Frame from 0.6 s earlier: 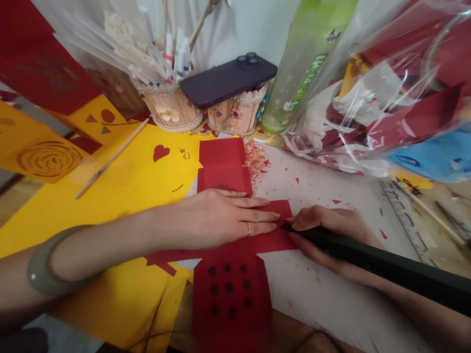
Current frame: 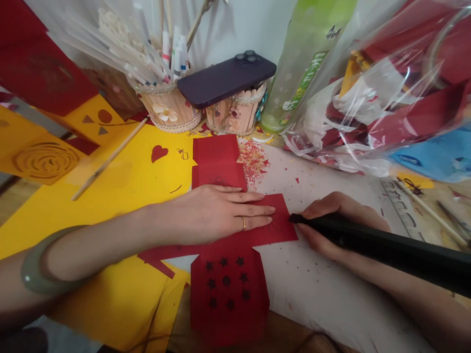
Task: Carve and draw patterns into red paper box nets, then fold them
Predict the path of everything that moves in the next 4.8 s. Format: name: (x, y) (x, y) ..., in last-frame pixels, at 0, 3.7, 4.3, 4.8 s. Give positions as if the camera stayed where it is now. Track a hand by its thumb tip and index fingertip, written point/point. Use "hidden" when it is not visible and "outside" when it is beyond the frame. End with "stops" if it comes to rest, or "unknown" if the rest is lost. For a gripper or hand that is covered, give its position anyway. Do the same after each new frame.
red paper box net: (224, 247) (255, 286) stops
black electric carving pen: (383, 247) (400, 250) (406, 256) (416, 257)
left hand: (244, 225)/(271, 224) (255, 240)/(271, 236) (249, 233)/(274, 230) (252, 232)/(274, 229)

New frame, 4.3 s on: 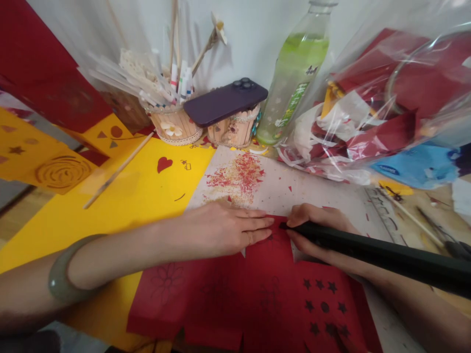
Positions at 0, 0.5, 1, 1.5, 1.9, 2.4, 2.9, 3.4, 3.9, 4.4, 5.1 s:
red paper box net: (254, 282) (255, 285) (303, 255) (303, 257) (304, 251) (306, 256) (312, 250) (314, 244) (313, 246) (310, 251) (310, 251)
black electric carving pen: (379, 253) (386, 254) (348, 163) (375, 195) (364, 207) (354, 230) (357, 173) (360, 200) (350, 233) (329, 244) (331, 239)
left hand: (247, 237)/(270, 234) (250, 237)/(270, 234) (243, 225)/(258, 221) (245, 212)/(263, 201) (245, 212)/(262, 202) (247, 211)/(262, 201) (246, 231)/(268, 225) (253, 212)/(268, 204) (250, 213)/(265, 202) stops
right hand: (291, 232)/(295, 235) (288, 230)/(294, 233) (266, 196)/(270, 194) (273, 193)/(276, 192) (275, 195)/(279, 195) (272, 201)/(278, 201) (269, 189)/(274, 190) (273, 195)/(278, 195) (275, 201)/(278, 202) (277, 206)/(282, 213) (277, 206)/(279, 209)

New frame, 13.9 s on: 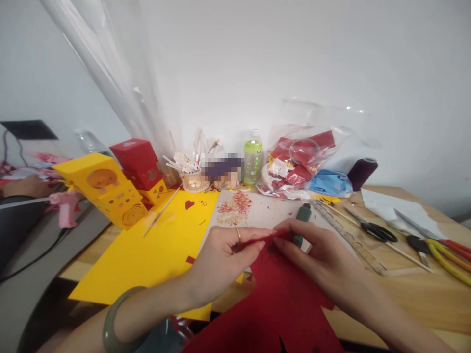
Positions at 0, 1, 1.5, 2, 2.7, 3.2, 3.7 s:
red paper box net: (280, 294) (273, 287) (277, 290) (272, 283) (272, 285) (279, 287) (262, 243)
left hand: (261, 244)/(277, 233) (264, 242)/(270, 240) (263, 240)/(271, 239) (263, 239)/(273, 240) (264, 242)/(271, 238) (268, 244)/(270, 242) (251, 273)/(274, 282)
right hand: (278, 236)/(273, 248) (277, 236)/(272, 246) (281, 238)/(271, 244) (280, 243)/(271, 249) (280, 247)/(275, 256) (285, 246)/(272, 240) (288, 259)/(282, 254)

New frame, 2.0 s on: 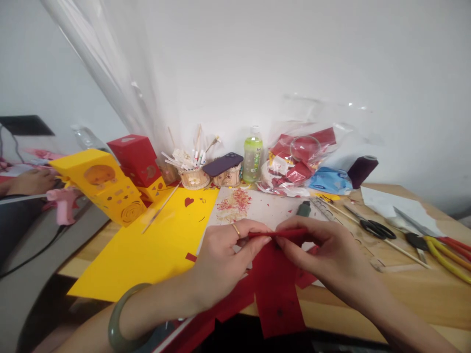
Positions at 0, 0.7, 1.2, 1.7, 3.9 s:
red paper box net: (272, 279) (272, 281) (279, 284) (263, 239) (227, 214)
black electric carving pen: (303, 211) (303, 211) (303, 211) (303, 211) (293, 225)
left hand: (264, 236)/(273, 237) (265, 239)/(272, 235) (268, 241)/(270, 238) (252, 269)/(275, 278) (242, 234)/(240, 236)
right hand: (280, 240)/(271, 246) (280, 243)/(275, 252) (285, 243)/(273, 237) (289, 256)/(283, 250) (271, 222)/(271, 223)

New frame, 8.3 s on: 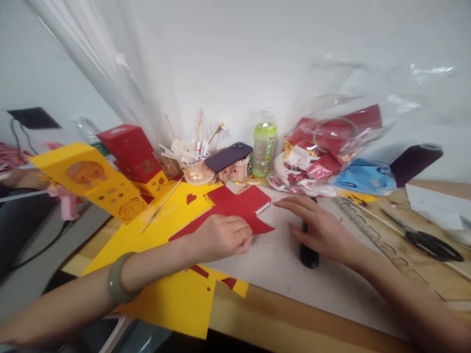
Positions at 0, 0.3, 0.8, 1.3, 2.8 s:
red paper box net: (253, 221) (269, 232) (294, 265) (300, 265) (298, 254)
right hand: (293, 222)/(276, 205) (296, 235)/(284, 236) (315, 253)/(313, 264) (318, 243)/(325, 267) (321, 226)/(335, 256)

